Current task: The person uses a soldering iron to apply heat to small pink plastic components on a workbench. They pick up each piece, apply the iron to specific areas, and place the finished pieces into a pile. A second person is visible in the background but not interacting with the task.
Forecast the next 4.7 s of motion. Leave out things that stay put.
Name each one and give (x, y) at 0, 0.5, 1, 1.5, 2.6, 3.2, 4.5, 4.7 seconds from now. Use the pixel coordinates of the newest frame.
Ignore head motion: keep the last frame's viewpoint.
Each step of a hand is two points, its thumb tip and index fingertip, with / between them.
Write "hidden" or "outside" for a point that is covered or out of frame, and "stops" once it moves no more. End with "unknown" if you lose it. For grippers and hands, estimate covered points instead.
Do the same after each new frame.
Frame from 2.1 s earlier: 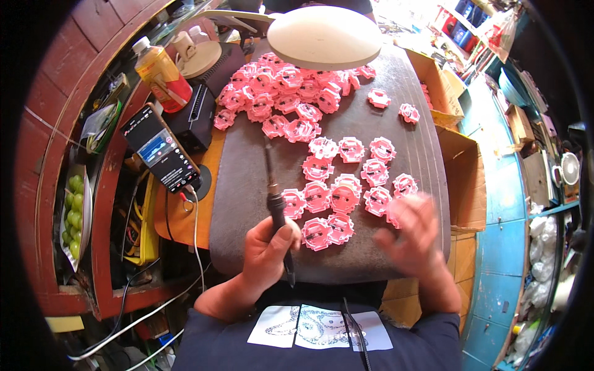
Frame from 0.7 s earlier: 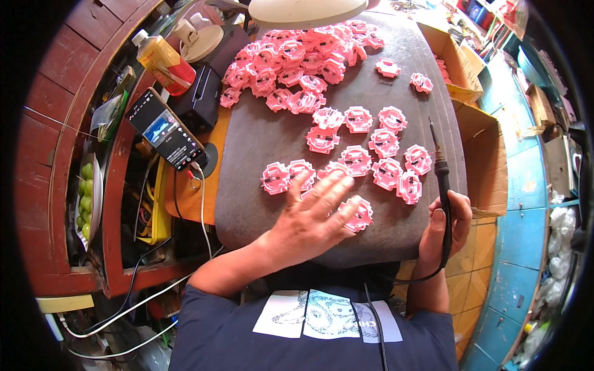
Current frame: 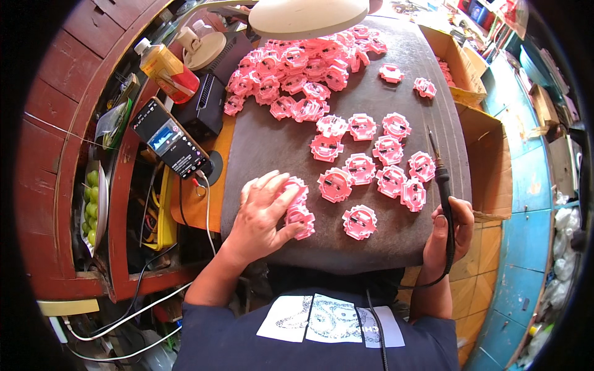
black soldering iron: (444, 183) (443, 182) (441, 181) (442, 181) (439, 182) (441, 183) (431, 174) (407, 159)
pink plastic component: (263, 198) (255, 202) (254, 210) stops
pink plastic component: (335, 185) (335, 185) (338, 183) (311, 200) hidden (310, 208) stops
pink plastic component: (359, 169) (359, 169) (359, 169) (359, 169) (359, 169) (359, 169) (364, 197) (365, 206)
pink plastic component: (300, 222) (288, 234) stops
pink plastic component: (327, 147) (327, 147) (327, 147) (327, 147) (339, 184) stops
pink plastic component: (331, 127) (331, 127) (331, 127) (331, 127) (331, 127) (313, 159) (305, 171) (305, 171)
pink plastic component: (413, 194) (413, 194) (413, 194) (413, 194) (413, 194) (413, 194) (389, 230) (386, 230)
left hand: (307, 229)/(296, 186) (267, 216)/(257, 187) (334, 222)/(337, 184) (350, 252)/(369, 220) (337, 208)/(338, 176) (317, 179)/(316, 155) (349, 243)/(370, 212) (348, 245)/(370, 220)
right hand: (436, 216)/(450, 198) (437, 219)/(451, 200) (437, 215)/(450, 197) (436, 216)/(450, 197) (436, 216)/(448, 197) (438, 217)/(449, 198) (394, 224)/(412, 204) (389, 212)/(397, 188)

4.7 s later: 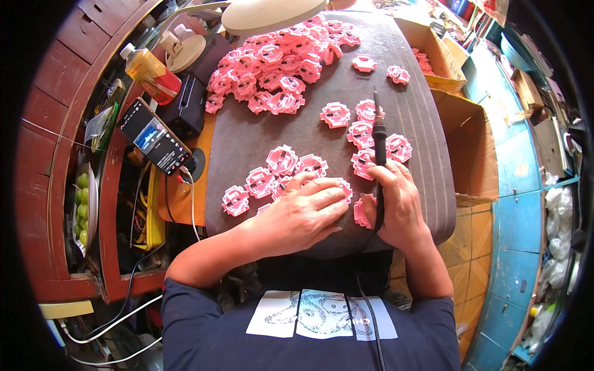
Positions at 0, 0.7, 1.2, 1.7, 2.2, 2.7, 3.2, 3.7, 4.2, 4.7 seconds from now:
black soldering iron: (380, 141) (414, 132) (414, 160) (438, 158) stops
pink plastic component: (335, 114) (335, 114) (335, 114) (335, 114) (326, 125) (310, 144) stops
pink plastic component: (368, 111) (368, 111) (368, 111) (388, 146) (390, 162) stops
pink plastic component: (361, 134) (355, 140) (344, 166) (342, 163) stops
pink plastic component: (397, 148) (397, 149) (387, 193) (392, 194) stops
pink plastic component: (364, 63) (364, 63) (364, 63) (364, 63) (364, 63) (364, 63) (364, 63) (364, 63) (354, 88) (342, 118)
pink plastic component: hidden hidden hidden hidden hidden hidden (286, 109) (366, 135) (366, 144) (366, 144)
left hand: (330, 230)/(349, 203) (350, 162)/(361, 148) (338, 166)/(351, 154) (378, 160)/(390, 153) (313, 140)/(329, 127) (293, 111)/(290, 100) (285, 119)/(282, 104) (359, 147)/(360, 129) (355, 67)/(359, 61) (337, 117)/(343, 114)
right hand: (367, 195)/(372, 169) (396, 175)/(403, 149) (395, 200)/(401, 185) (407, 199)/(421, 183) (410, 196)/(425, 178) stops

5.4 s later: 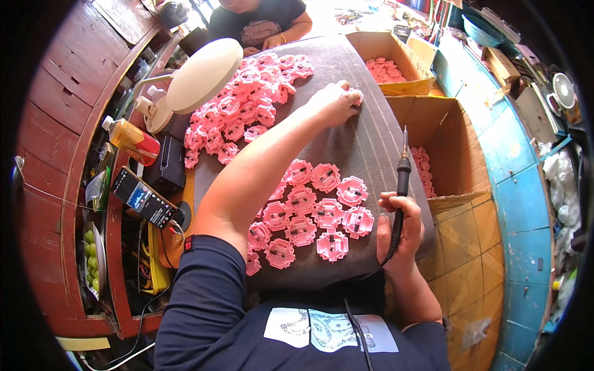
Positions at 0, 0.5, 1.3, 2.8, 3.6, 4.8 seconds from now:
pink plastic component: (355, 96) (243, 167) (233, 204) stops
pink plastic component: (265, 149) (265, 149) (262, 151) (256, 182) stops
pink plastic component: hidden (255, 134) (255, 134) (255, 134) (237, 160) (233, 180)
left hand: (352, 111)/(356, 100) (249, 176)/(251, 165) (259, 162)/(257, 154) (216, 228)/(220, 224) (237, 167)/(240, 163) (212, 190)/(214, 185)
right hand: (380, 218)/(391, 200) (386, 219)/(396, 198) (394, 216)/(402, 195) stops

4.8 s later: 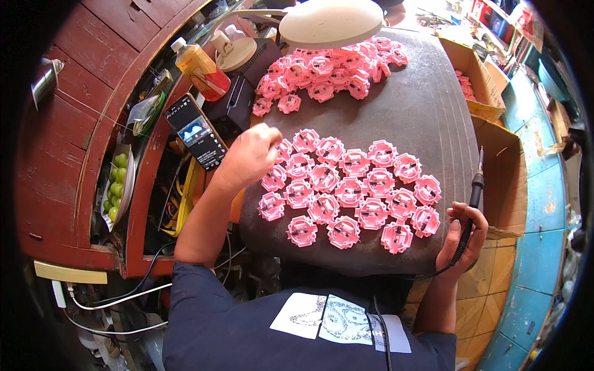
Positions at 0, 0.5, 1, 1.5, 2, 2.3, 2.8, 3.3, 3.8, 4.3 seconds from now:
black soldering iron: (477, 188) (476, 189) (476, 189) (476, 190) (475, 189) (475, 189) (473, 189) (473, 188) (476, 193) (446, 201)
pink plastic component: hidden (330, 100) (359, 137) stops
pink plastic component: hidden hidden (351, 113) (350, 113) (404, 136) (402, 141) stops
pink plastic component: hidden hidden hidden (357, 87) (357, 87) (361, 88) (368, 90) (427, 157) (430, 160) (430, 160)
left hand: (276, 145)/(278, 141) (329, 108)/(325, 105) (347, 136)/(345, 134) (351, 116)/(347, 99) (400, 142)/(401, 126) (390, 113)/(385, 96) (374, 107)/(369, 77) (427, 163)/(434, 149) (358, 215)/(380, 182) (303, 246)/(304, 208)
right hand: (456, 224)/(466, 207) (452, 224)/(463, 208) (452, 226)/(464, 209) (449, 227)/(463, 209) (448, 226)/(462, 209) (448, 226)/(462, 209) (446, 224)/(459, 208) (446, 224)/(460, 208) (436, 231)/(460, 215) (391, 252)/(422, 227)

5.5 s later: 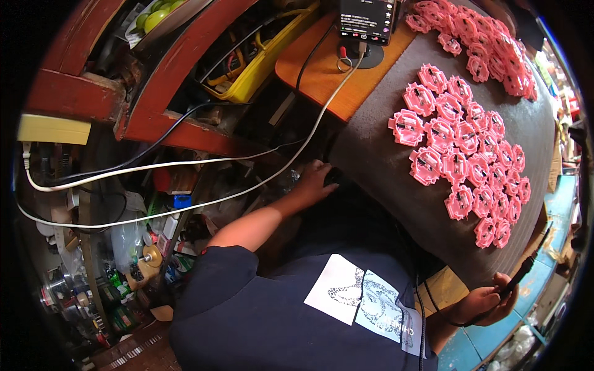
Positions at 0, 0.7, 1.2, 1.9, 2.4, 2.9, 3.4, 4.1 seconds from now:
black soldering iron: (524, 268) (470, 223) (426, 200) (434, 217) (441, 273) (494, 321) (486, 257) (540, 252)
solder wire: hidden hidden (386, 236) (400, 267) (366, 242) (338, 363) (446, 285) (540, 178)
left hand: (335, 183)/(330, 170) (373, 239)/(380, 235) (380, 233)/(382, 230) (394, 263)/(401, 261) (301, 201)/(300, 201) (181, 344)/(165, 311) (432, 284)/(428, 279) (522, 168)/(534, 170)
right hand: (498, 302)/(517, 285) (423, 269)/(460, 254) (389, 247)/(417, 233) (396, 261)/(419, 258) (415, 303)/(424, 308) (446, 342)/(462, 349) (447, 291)/(464, 290) (534, 297)/(535, 258)

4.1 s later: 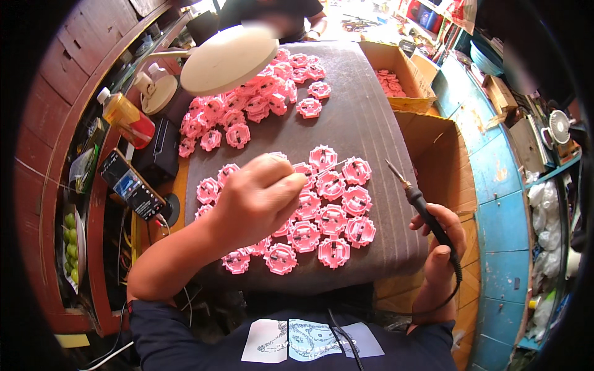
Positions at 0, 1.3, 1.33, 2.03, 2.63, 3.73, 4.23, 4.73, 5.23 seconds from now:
black soldering iron: (418, 202) (406, 178) (406, 178) (394, 189) (392, 195) (391, 195) (390, 195) (394, 198) (396, 204)
solder wire: (323, 172) hidden hidden (335, 171) (335, 179) (339, 177) (339, 176) (339, 176) (343, 182)
left hand: (293, 191)/(298, 184) (332, 173)/(323, 169) (334, 174)/(324, 171) (323, 184)/(322, 180) (319, 190)/(324, 182) (321, 188)/(328, 179) (321, 188)/(328, 181) (323, 189)/(326, 181) (325, 194)/(332, 186)
right hand: (445, 251)/(428, 203) (419, 187)/(420, 180) (419, 187)/(419, 181) (403, 203)/(408, 195) (400, 208)/(408, 199) (398, 208)/(406, 198) (398, 209)/(406, 198) (402, 213)/(410, 202) (406, 220)/(411, 208)

